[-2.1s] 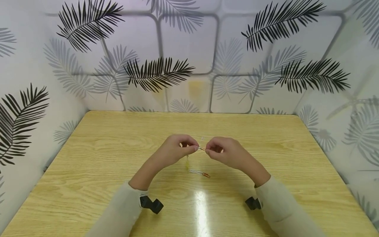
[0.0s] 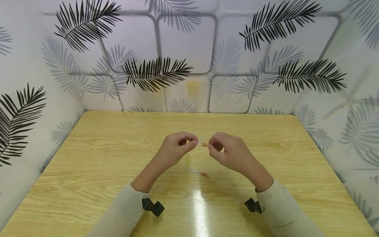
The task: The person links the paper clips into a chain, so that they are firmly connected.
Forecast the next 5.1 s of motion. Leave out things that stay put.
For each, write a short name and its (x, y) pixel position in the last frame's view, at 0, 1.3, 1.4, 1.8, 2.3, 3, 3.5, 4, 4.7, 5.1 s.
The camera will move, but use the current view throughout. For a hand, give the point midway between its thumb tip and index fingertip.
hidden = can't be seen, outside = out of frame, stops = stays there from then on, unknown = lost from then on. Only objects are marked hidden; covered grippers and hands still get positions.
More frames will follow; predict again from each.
red paper clip: (205, 145) (201, 139) (199, 136) (192, 131) (187, 129) (187, 130) (189, 132) (194, 136) (197, 138) (199, 139)
white paper clip: (200, 138) (200, 138) (200, 138) (200, 138) (200, 138) (200, 138) (204, 135) (204, 138) stops
left hand: (198, 141) (198, 138) (195, 137) (189, 131) (185, 130) (184, 131) (186, 133) (191, 136) (193, 138) (196, 139)
right hand: (209, 146) (206, 141) (205, 140) (204, 135) (203, 136) (203, 137) (202, 132) (204, 134) (205, 139) (206, 138)

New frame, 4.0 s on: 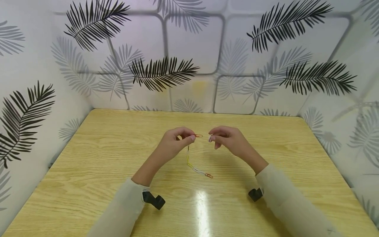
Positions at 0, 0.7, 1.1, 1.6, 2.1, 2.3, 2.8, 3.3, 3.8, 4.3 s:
chain of colored paper clips: (189, 164) (190, 164) (191, 165) (191, 165) (191, 166) (192, 166) (192, 166) (197, 164) (195, 165) (187, 162)
red paper clip: (199, 136) (202, 138) (204, 139) (205, 139) (204, 139) (205, 140) (205, 141) (203, 138) (196, 141) (186, 135)
white paper clip: (210, 138) (214, 140) (212, 140) (209, 139) (209, 139) (209, 139) (210, 138) (206, 136) (200, 135) (188, 129)
left hand: (196, 136) (198, 138) (201, 139) (201, 140) (202, 141) (202, 142) (203, 142) (204, 138) (198, 135) (189, 129)
right hand: (209, 135) (210, 139) (212, 139) (210, 140) (208, 140) (209, 140) (212, 137) (207, 135) (207, 136) (211, 160)

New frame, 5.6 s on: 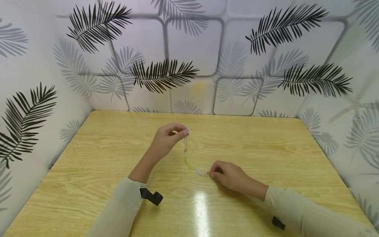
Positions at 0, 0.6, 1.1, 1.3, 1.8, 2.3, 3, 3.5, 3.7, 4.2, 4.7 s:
chain of colored paper clips: (187, 162) (198, 163) (201, 166) (200, 165) (202, 162) stops
white paper clip: (188, 131) (195, 135) (200, 137) (202, 137) (204, 138) (204, 138) (205, 140) (205, 143) stops
left hand: (189, 131) (194, 135) (200, 138) (200, 139) (201, 139) (201, 140) (202, 141) (202, 144) stops
right hand: (210, 171) (215, 155) (213, 148) (213, 146) (214, 140) (209, 141) (210, 142) (212, 143) (212, 142) (212, 144) (210, 145)

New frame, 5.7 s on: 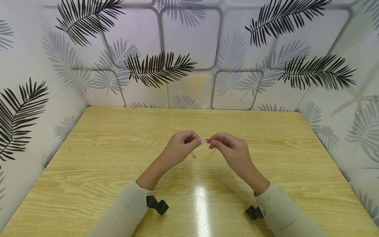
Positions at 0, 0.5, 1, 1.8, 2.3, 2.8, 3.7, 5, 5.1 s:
left hand: (202, 140) (203, 142) (205, 142) (208, 142) (209, 143) (208, 144) (208, 145) (203, 139) (203, 140)
right hand: (210, 140) (209, 140) (210, 139) (212, 139) (212, 138) (212, 139) (213, 139) (216, 135) (216, 135)

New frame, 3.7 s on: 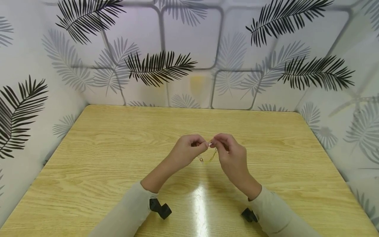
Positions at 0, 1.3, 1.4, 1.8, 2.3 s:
chain of colored paper clips: (208, 160) (209, 155) (209, 156) (210, 161) (210, 170)
white paper clip: (209, 144) (206, 139) (206, 137) (204, 144) (205, 162)
left hand: (208, 144) (203, 138) (203, 139) (201, 144) (202, 160)
right hand: (213, 138) (216, 134) (216, 135) (214, 148) (220, 163)

